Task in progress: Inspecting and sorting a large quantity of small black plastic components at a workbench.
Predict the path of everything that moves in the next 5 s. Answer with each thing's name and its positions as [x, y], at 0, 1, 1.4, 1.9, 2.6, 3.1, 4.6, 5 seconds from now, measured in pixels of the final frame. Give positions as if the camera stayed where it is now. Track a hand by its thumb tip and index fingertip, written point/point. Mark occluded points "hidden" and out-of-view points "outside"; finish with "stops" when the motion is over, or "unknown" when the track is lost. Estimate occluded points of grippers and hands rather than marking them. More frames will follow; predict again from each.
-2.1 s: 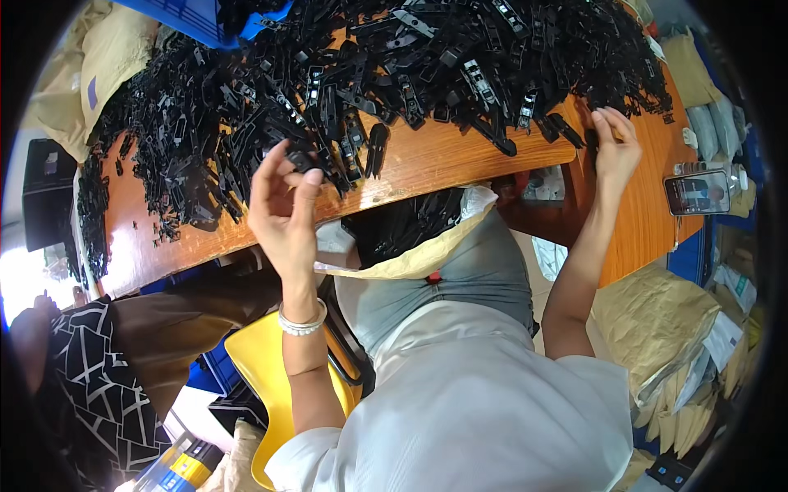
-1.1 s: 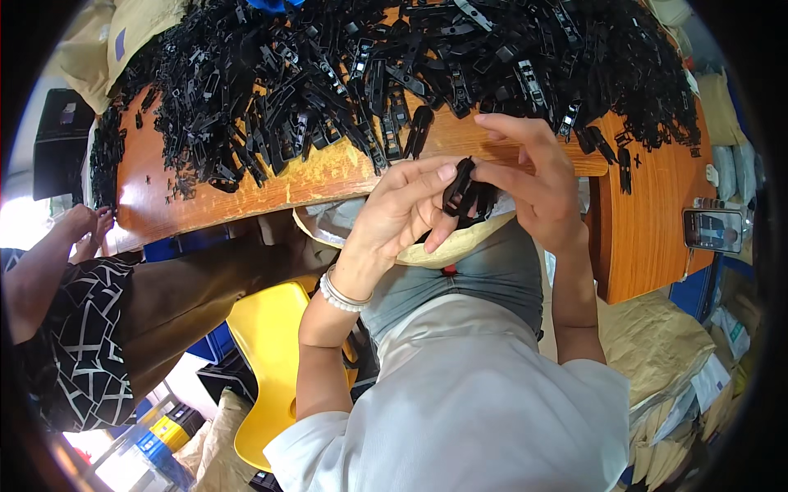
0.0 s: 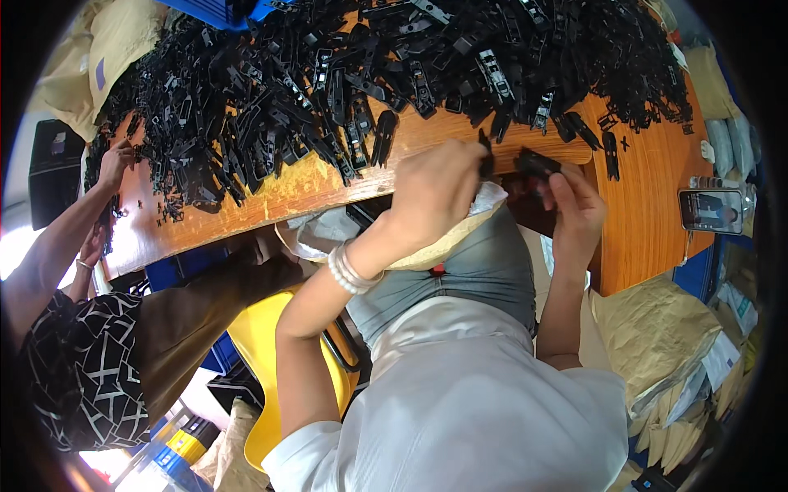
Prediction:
black plastic latch frame: [539, 165] [450, 182] hidden hidden hidden hidden hidden hidden
black plastic latch housing: [485, 155] [439, 179] [465, 156] [484, 172] [422, 162] [422, 187] hidden hidden
black plastic latch lever: hidden hidden hidden hidden [403, 138] [403, 161] hidden hidden
black plastic latch frame: hidden hidden hidden hidden hidden hidden [225, 175] [261, 150]
left hand: [479, 174]/[478, 167] [461, 194]/[459, 186] [436, 115]/[433, 119] outside [369, 178]/[393, 133] [413, 204]/[387, 163] [209, 144]/[210, 150] [245, 129]/[234, 132]
right hand: [552, 178]/[549, 169] [469, 200]/[470, 186] [483, 171]/[480, 146] [504, 181]/[500, 160] [451, 167]/[448, 133] [448, 191]/[444, 153] [476, 204]/[469, 196] [636, 147]/[635, 139]

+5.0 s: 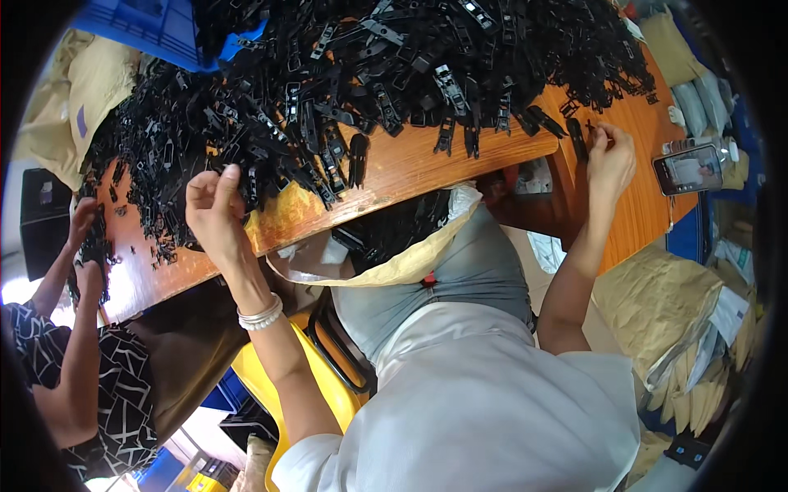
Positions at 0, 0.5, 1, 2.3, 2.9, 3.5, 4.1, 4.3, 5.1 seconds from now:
black plastic latch frame: [245, 187] [373, 196] [402, 199] [580, 154] [519, 168] hidden hidden hidden hidden
black plastic latch housing: [576, 139] [576, 139] [576, 139] [552, 133] [492, 161] [484, 166] [468, 181] [437, 186] [448, 202]
left hand: [228, 167]/[217, 171] [376, 211]/[370, 173] [413, 218]/[403, 176] [558, 134]/[551, 137] [502, 156]/[498, 181] [452, 143]/[450, 146] [340, 11]/[339, 6] [342, 13]/[344, 5] [337, 26]/[329, 15]
right hand: [602, 127]/[601, 121] [568, 111]/[568, 102] [435, 213]/[424, 198] [595, 173]/[592, 162] [526, 176]/[525, 171] [498, 173]/[490, 153] [489, 188]/[479, 170] [465, 190]/[455, 174] [470, 206]/[459, 191]

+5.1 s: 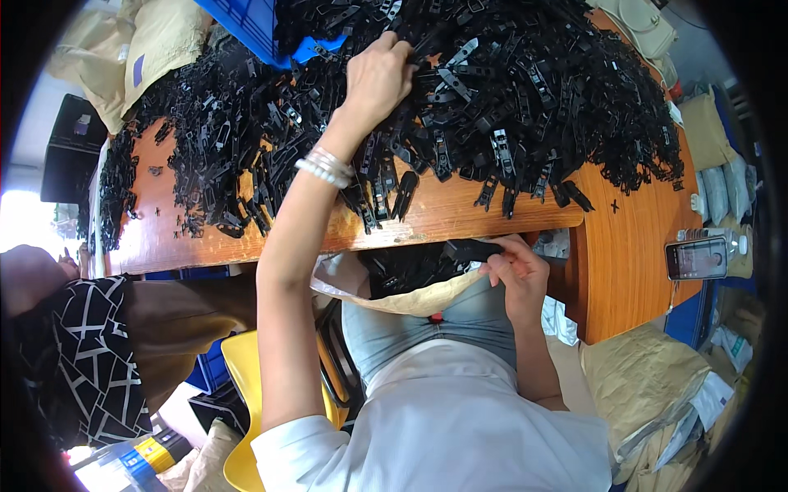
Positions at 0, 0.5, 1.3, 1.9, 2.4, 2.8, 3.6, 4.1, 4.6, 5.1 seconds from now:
black plastic latch housing: [474, 251] [461, 240] [442, 247] hidden hidden hidden hidden hidden hidden hidden
black plastic latch lever: [425, 46] [360, 100] [435, 229] hidden hidden hidden hidden hidden hidden hidden
small black plastic insert: hidden hidden hidden hidden hidden hidden [619, 187] [521, 208] [449, 206] [459, 212]
left hand: [412, 63]/[407, 50] [350, 126]/[354, 119] [429, 261]/[429, 225] [402, 284]/[397, 255] [396, 278]/[389, 252] [382, 272]/[360, 269] [370, 275]/[367, 263] [291, 227]/[290, 231] [214, 205]/[213, 205] [245, 195]/[236, 201]
right hand: [492, 259]/[486, 243] [480, 248]/[479, 228] [462, 242]/[460, 213] [617, 204]/[621, 196] [543, 249]/[538, 241] [539, 247]/[537, 244] [620, 186]/[627, 183] [543, 205]/[541, 201] [463, 203]/[462, 196] [450, 214]/[462, 215]

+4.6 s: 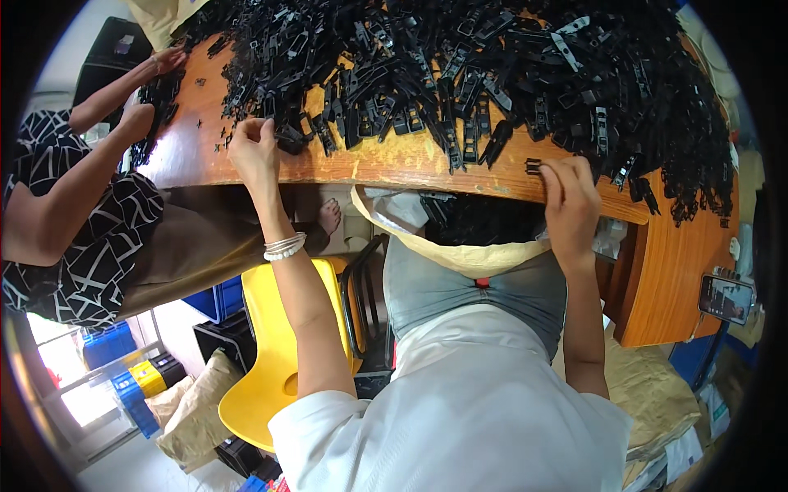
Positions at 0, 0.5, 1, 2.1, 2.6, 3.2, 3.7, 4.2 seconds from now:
small black plastic insert: [536, 167] [542, 177] [531, 167] [501, 215] hidden hidden hidden hidden
black plastic latch frame: [289, 138] [295, 124] [403, 124] [489, 212] [492, 206] [527, 174] [499, 190] [488, 199]
black plastic latch housing: hidden hidden hidden hidden hidden [291, 139] [421, 167] [474, 193]
left hand: [269, 119]/[267, 120] [308, 113]/[295, 119] [406, 135]/[401, 105] [477, 184]/[514, 169] [473, 190]/[484, 173] [322, 147]/[310, 150] [415, 184]/[411, 169] [475, 213]/[479, 193]
right hand: [550, 168]/[550, 161] [531, 176]/[543, 181] [543, 184]/[546, 175] [529, 212]/[521, 210] [504, 227]/[509, 205] [539, 197]/[539, 185] [527, 192]/[516, 185] [509, 208]/[513, 202]

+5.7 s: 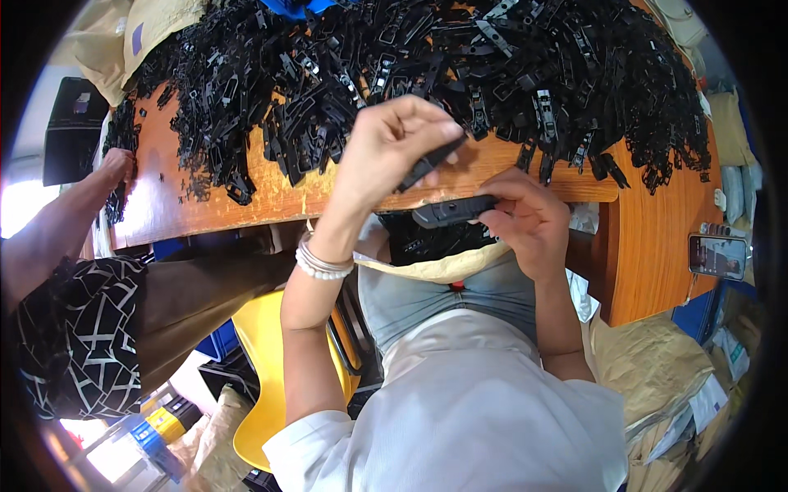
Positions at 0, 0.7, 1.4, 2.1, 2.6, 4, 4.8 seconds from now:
black plastic latch lever: [431, 161] [450, 201] hidden hidden hidden hidden hidden
black plastic latch frame: hidden hidden hidden [260, 153] [344, 162] [654, 219] [573, 200]
black plastic latch housing: [613, 170] [613, 170] [613, 170] [613, 170] [613, 170] [629, 165] [562, 194]
left hand: [450, 127]/[448, 127] [456, 232]/[458, 190] [245, 176]/[238, 185] [256, 153]/[251, 158] [355, 174]/[343, 146] [624, 179]/[628, 166] [553, 179]/[566, 198]
right hand: [488, 211]/[484, 187] [478, 220]/[477, 184] [474, 236]/[464, 226] [627, 185]/[629, 178] [650, 179]/[656, 180] [658, 243]/[651, 233] [588, 206]/[583, 197]

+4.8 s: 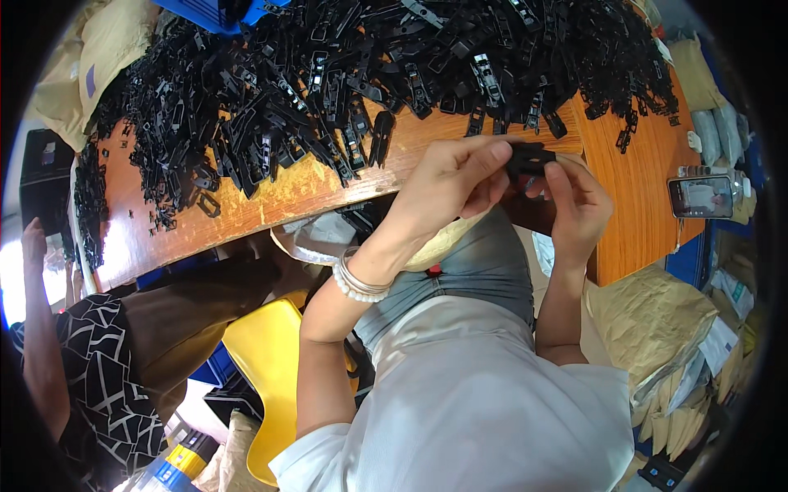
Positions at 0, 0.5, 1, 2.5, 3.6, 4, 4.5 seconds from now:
black plastic latch housing: [517, 156] [493, 169] [494, 170] [442, 184] [392, 211] hidden hidden
black plastic latch lever: hidden hidden hidden [235, 169] [392, 195] hidden hidden
left hand: [504, 142]/[525, 161] [516, 184]/[515, 176] [389, 137]/[387, 136] [220, 184]/[215, 173] [398, 226]/[383, 190] [249, 210]/[241, 196] [194, 228]/[192, 225]
right hand: [551, 165]/[545, 158] [526, 178]/[531, 149] [520, 176]/[514, 153] [467, 180]/[457, 162] [426, 201]/[417, 164] [425, 213]/[409, 199] [624, 159]/[619, 149]

